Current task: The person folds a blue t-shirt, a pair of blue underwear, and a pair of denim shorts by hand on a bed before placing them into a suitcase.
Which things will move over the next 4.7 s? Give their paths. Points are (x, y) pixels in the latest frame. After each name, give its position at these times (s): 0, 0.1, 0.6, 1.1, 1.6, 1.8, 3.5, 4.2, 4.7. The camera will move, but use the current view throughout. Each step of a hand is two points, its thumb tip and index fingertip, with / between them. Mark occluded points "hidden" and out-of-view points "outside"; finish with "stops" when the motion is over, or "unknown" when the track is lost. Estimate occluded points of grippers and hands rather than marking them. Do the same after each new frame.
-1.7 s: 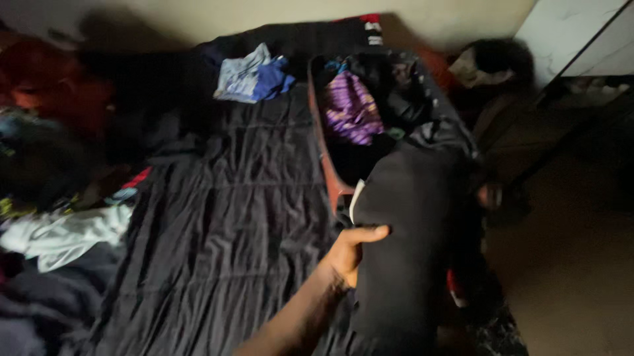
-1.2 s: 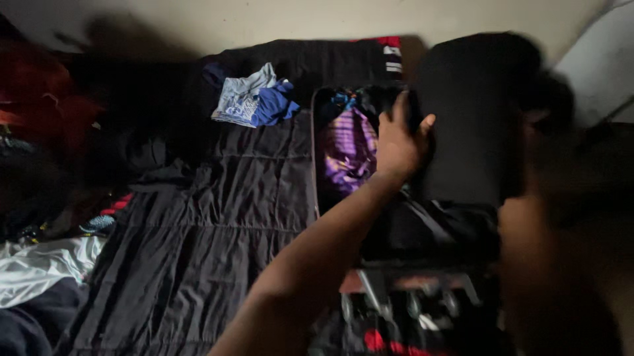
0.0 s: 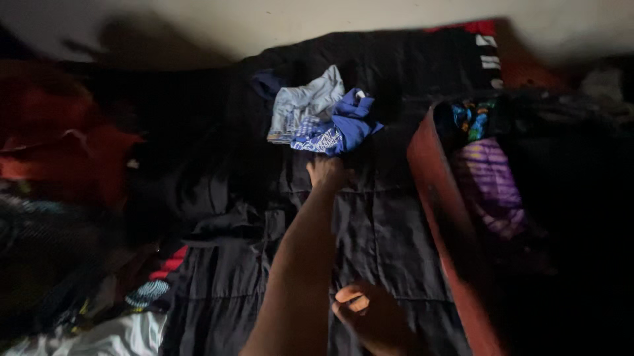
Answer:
blue t-shirt: (342, 129) (343, 128) (341, 219) outside outside outside outside outside outside
left hand: (351, 172)/(338, 163) (353, 165)/(333, 151) (342, 279)/(354, 255) outside outside outside outside outside outside
right hand: (336, 302)/(341, 296) (340, 292)/(340, 295) (381, 265)/(357, 273) outside outside outside outside outside outside

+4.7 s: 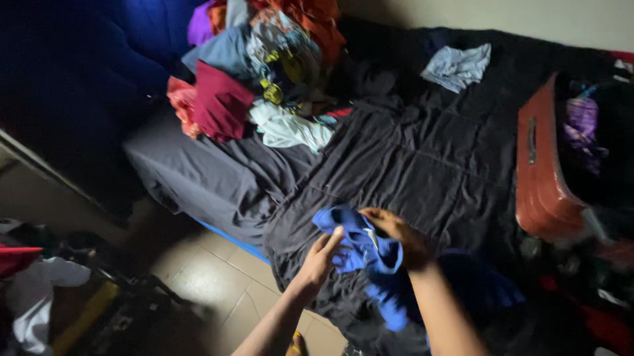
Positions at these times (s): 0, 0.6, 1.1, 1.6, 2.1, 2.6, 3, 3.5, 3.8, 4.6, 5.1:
blue t-shirt: (381, 262) (404, 259) (413, 272) (395, 275) (399, 270) (404, 233) (388, 226) (440, 170) (376, 198) (380, 225) (384, 232)
left hand: (337, 232)/(342, 242) (374, 177)/(381, 188) (387, 223)/(400, 208) (377, 236)/(390, 222) (372, 211)/(399, 228) (362, 181)/(388, 188) (390, 163)/(401, 167) (355, 144)/(367, 149) (417, 186)/(415, 177) (344, 209)/(353, 197) (352, 216)/(363, 214)
right hand: (370, 220)/(360, 219) (435, 206)/(433, 196) (445, 219)/(447, 215) (418, 228)/(424, 212) (429, 216)/(417, 212) (499, 164)/(494, 148) (417, 183)/(418, 166) (572, 152)/(578, 159) (438, 239)/(453, 196) (418, 202)/(405, 198) (413, 202)/(399, 203)

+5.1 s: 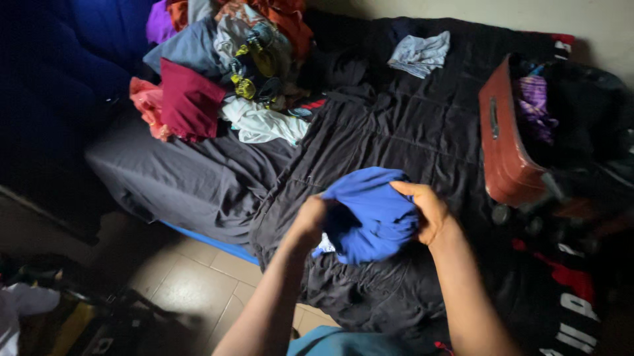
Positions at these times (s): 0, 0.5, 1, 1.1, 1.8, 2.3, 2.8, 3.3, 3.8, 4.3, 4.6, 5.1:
blue t-shirt: (369, 216) (353, 225) (360, 205) (359, 201) (352, 206) (314, 186) (355, 208) (361, 152) (405, 181) (371, 229) (378, 230) (397, 115)
left hand: (337, 203)/(347, 201) (324, 174)/(357, 176) (320, 159)/(355, 164) (321, 152)/(353, 159) (309, 162)/(340, 166) (247, 150)/(268, 141) (334, 169)/(361, 181) (219, 129)/(246, 127) (354, 122)/(350, 121) (325, 189)/(322, 183) (334, 199)/(332, 191) (310, 72)/(305, 75)
right hand: (394, 185)/(381, 187) (386, 190)/(389, 181) (398, 185)/(408, 162) (395, 187)/(401, 163) (433, 173)/(438, 173) (390, 205)/(391, 199) (407, 199)/(401, 191) (478, 95)/(484, 83) (457, 145)/(450, 148) (414, 192)/(411, 190) (399, 198)/(399, 189) (492, 86)/(493, 77)

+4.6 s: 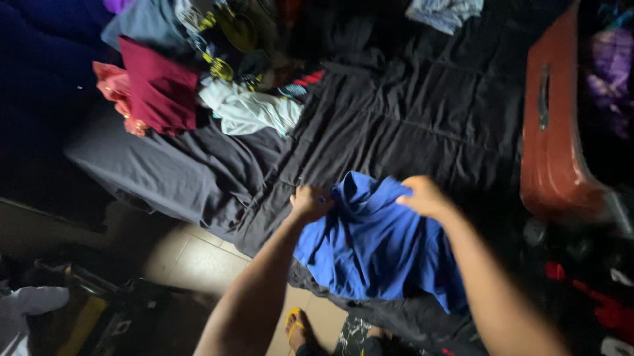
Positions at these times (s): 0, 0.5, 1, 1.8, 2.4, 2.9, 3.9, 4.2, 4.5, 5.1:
blue t-shirt: (376, 237) (381, 135) (344, 142) (356, 196) (370, 198) (365, 210) (365, 209) (363, 203) (353, 209) (336, 189)
left hand: (326, 201)/(325, 190) (242, 91)/(240, 92) (191, 86)/(176, 75) (443, 135)/(448, 112) (260, 212)/(269, 212) (218, 241)/(227, 228) (211, 249)/(222, 243) (217, 257)/(217, 258) (238, 178)/(240, 177) (249, 93)/(251, 89)
right hand: (402, 200)/(403, 187) (532, 84)/(536, 69) (447, 94)/(463, 113) (445, 281)/(451, 263) (426, 272)/(415, 268) (444, 291)/(449, 284) (324, 260)/(338, 233) (328, 257)/(340, 232) (351, 164)/(348, 164) (415, 115)/(418, 110)

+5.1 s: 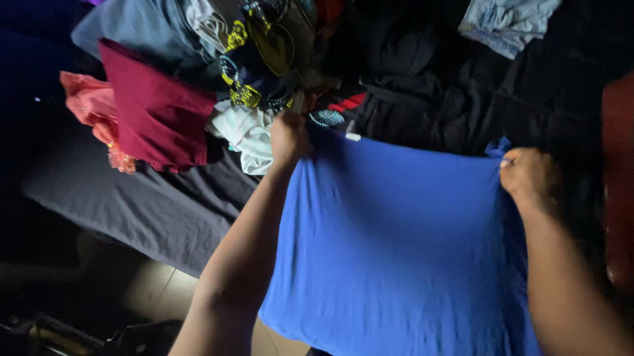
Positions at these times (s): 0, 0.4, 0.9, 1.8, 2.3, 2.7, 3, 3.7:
blue t-shirt: (396, 242) (418, 224) (409, 237) (416, 252) (445, 281) (438, 248) (427, 243) (424, 231)
left hand: (300, 126)/(301, 120) (331, 86)/(338, 75) (310, 303)/(307, 334) (240, 307)/(246, 306) (258, 309)/(269, 300) (299, 183)/(304, 179) (292, 183)/(298, 179) (287, 249)/(290, 260)
right hand: (503, 165)/(505, 158) (523, 141)/(533, 133) (489, 347)/outside outside outside (590, 232)/(585, 234) (588, 226)/(575, 231) (528, 284)/(511, 279)

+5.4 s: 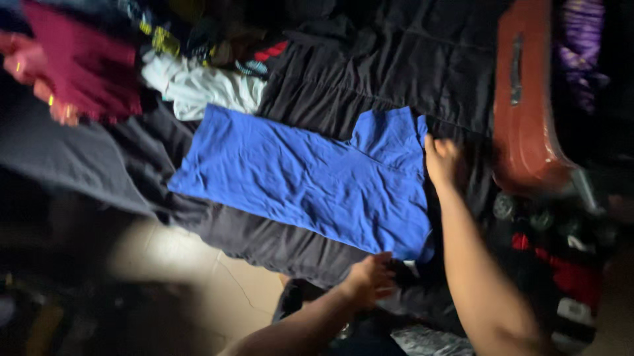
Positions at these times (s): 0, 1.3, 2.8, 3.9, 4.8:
blue t-shirt: (317, 178) (353, 224) (367, 239) (377, 195) (568, 119)
left hand: (380, 259)/(388, 260) (425, 279)/(436, 282) (399, 296)/(402, 307) (397, 208)/(396, 203) (604, 155)/(581, 150)
right hand: (426, 140)/(434, 156) (441, 215)/(441, 212) (417, 231)/(421, 230) (425, 191)/(425, 180) (593, 102)/(598, 77)

